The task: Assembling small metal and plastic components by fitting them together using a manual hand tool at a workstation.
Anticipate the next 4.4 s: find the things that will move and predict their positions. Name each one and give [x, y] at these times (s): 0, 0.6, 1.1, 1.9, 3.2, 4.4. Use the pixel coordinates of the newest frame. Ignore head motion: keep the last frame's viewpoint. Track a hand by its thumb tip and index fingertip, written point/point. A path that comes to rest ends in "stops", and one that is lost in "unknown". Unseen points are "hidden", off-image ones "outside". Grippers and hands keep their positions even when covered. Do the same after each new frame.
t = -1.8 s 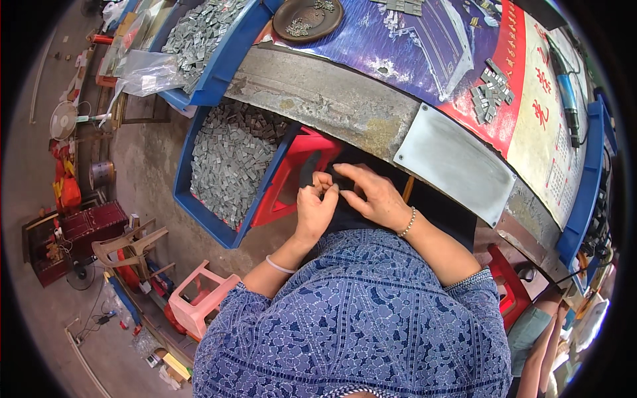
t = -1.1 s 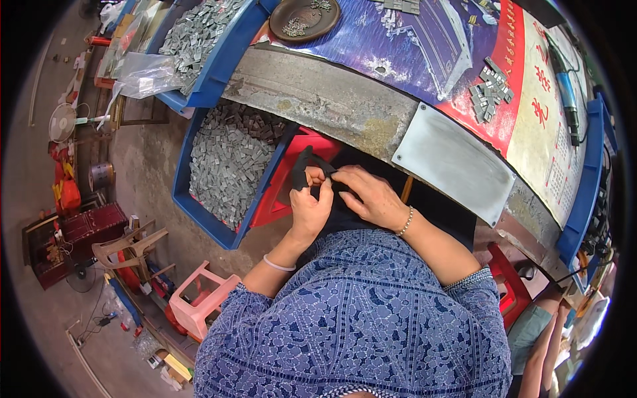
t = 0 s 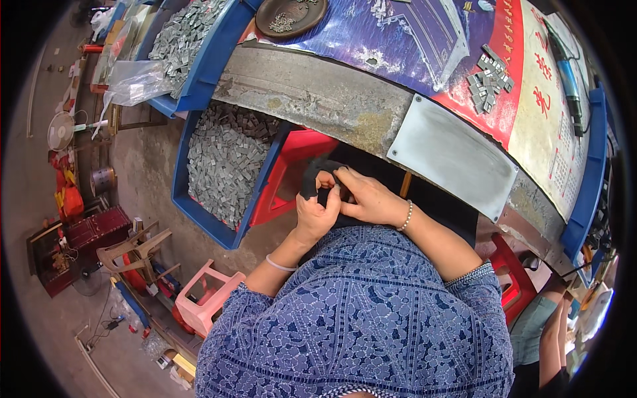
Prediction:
left hand: [338, 189]/[331, 173] [329, 175]/[327, 160] [339, 189]/[333, 176] [346, 190]/[343, 183] [344, 177]/[351, 171] [351, 181]/[356, 176]
right hand: [338, 205]/[330, 176] [343, 199]/[331, 173] [337, 200]/[325, 160] [340, 200]/[331, 173] [341, 228]/[329, 189] [405, 173]/[331, 166]

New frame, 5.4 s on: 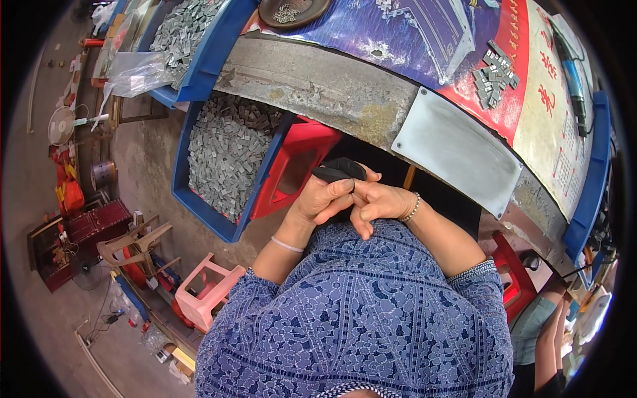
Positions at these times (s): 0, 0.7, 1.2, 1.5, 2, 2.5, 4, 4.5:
yellow-handled screwdriver: [409, 177] [409, 177] [409, 177] [409, 177] [409, 177] hidden [384, 179] [380, 190]
left hand: [349, 182]/[365, 174] [334, 163]/[358, 169] [361, 188]/[376, 183] [355, 187]/[373, 180] [338, 160]/[341, 149] [331, 146]/[337, 158] [360, 197]/[364, 183] [304, 234]/[309, 227]
right hand: [361, 213]/[328, 191] [337, 223]/[326, 179] [337, 215]/[331, 188] [342, 209]/[326, 179] [369, 168]/[359, 175] [404, 146]/[396, 151] [383, 210]/[388, 205] [389, 216]/[392, 210]

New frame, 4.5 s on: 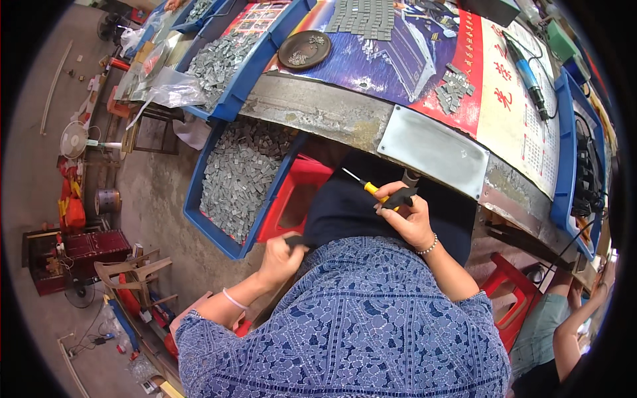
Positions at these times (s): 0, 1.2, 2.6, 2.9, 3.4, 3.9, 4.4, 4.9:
yellow-handled screwdriver: [371, 189] [362, 211] hidden hidden hidden hidden hidden [414, 175]
small grey metal clip: hidden hidden hidden hidden hidden hidden [375, 121] [367, 154]
left hand: [308, 244]/[312, 239] [354, 206]/[355, 212] [416, 117]/[417, 114] [427, 94]/[429, 86] [438, 70]/[462, 58] [415, 78]/[416, 60] [363, 121]/[366, 106] [358, 151]/[364, 139]
right hand: [381, 215]/[384, 208] [349, 217]/[348, 208] [396, 153]/[384, 149] [402, 150]/[389, 147] [429, 155]/[420, 148] [436, 137]/[427, 128] [380, 176]/[383, 165] [389, 177]/[392, 170]

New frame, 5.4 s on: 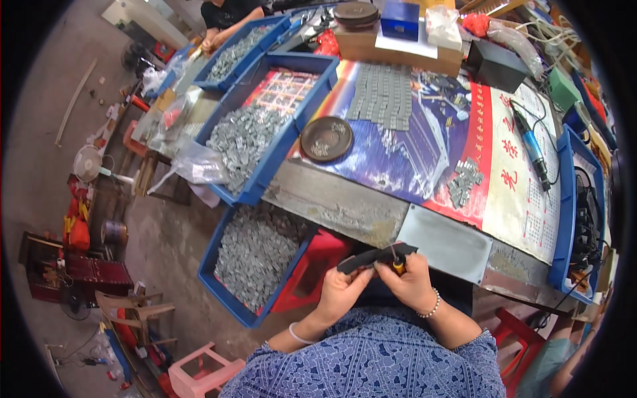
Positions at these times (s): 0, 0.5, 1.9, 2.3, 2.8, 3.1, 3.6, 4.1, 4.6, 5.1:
yellow-handled screwdriver: [398, 266] [392, 269] [386, 285] [387, 284] [389, 282] [390, 282] [384, 281] [377, 280] [373, 285] [374, 279]
left hand: [372, 269]/[376, 257] [370, 275]/[372, 275] [359, 263]/[365, 269] [359, 263]/[364, 261] [361, 266]/[362, 257] [359, 265]/[360, 261] [357, 267]/[358, 262] [357, 265]/[358, 262] [355, 266]/[356, 267] [355, 268]/[357, 274]
right hand: [379, 267]/[382, 259] [377, 272]/[380, 264] [387, 294]/[385, 278] [387, 291]/[388, 275] [392, 282]/[385, 283] [392, 275]/[389, 286] [380, 283]/[378, 276] [377, 284]/[373, 273] [375, 289]/[375, 282] [372, 281]/[365, 274]

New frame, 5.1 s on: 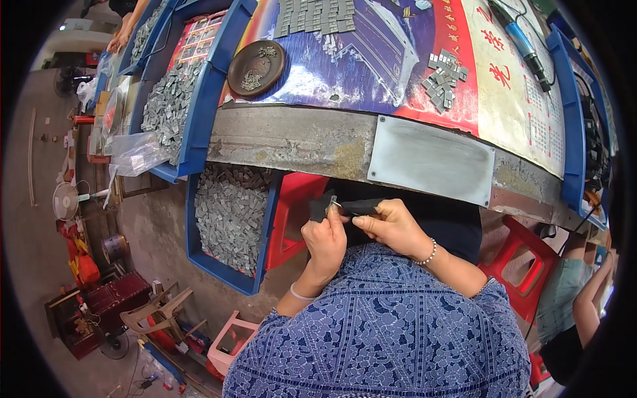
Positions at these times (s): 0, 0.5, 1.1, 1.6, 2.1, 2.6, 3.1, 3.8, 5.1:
small grey metal clip: [333, 201] [323, 198] [325, 199] [327, 197] [322, 194] [325, 198] [322, 200] stops
left hand: [334, 208]/[340, 213] [324, 202]/[332, 205] [325, 203]/[335, 210] [329, 202]/[335, 210] [324, 199]/[329, 205] [325, 203]/[331, 205] [322, 205]/[332, 209] [324, 204]/[330, 208] [319, 201]/[327, 201]
right hand: [356, 220]/[347, 214] [372, 229]/[364, 211] [364, 232]/[358, 214] [359, 217]/[363, 216] [356, 220]/[353, 202] [367, 234]/[363, 218] [363, 234]/[361, 219] [362, 225]/[356, 207] [358, 224]/[350, 202]

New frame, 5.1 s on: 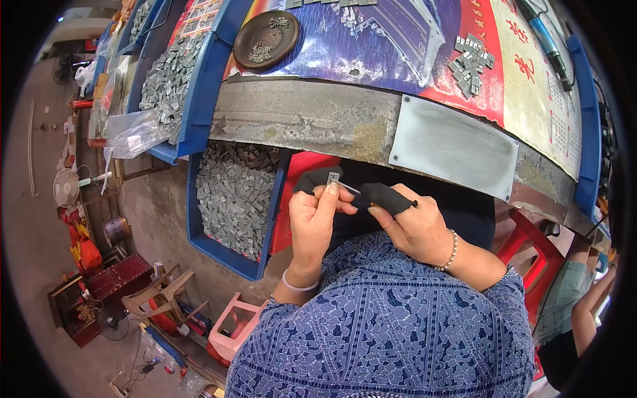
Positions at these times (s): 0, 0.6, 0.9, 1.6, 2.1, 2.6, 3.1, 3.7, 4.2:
left hand: [333, 184]/[342, 184] [335, 184]/[338, 187] [335, 187]/[337, 186] [337, 192]/[345, 199] [338, 192]/[341, 195] [338, 192]/[343, 199] [338, 190]/[345, 198] [338, 192]/[344, 204] [331, 188]/[340, 189]
right hand: [376, 211]/[369, 188] [377, 208]/[372, 188] [384, 189]/[379, 197] [370, 216]/[367, 196] [371, 219]/[360, 198] [360, 212]/[354, 197] [369, 215]/[356, 196] [360, 211]/[351, 204] [382, 221]/[377, 199]

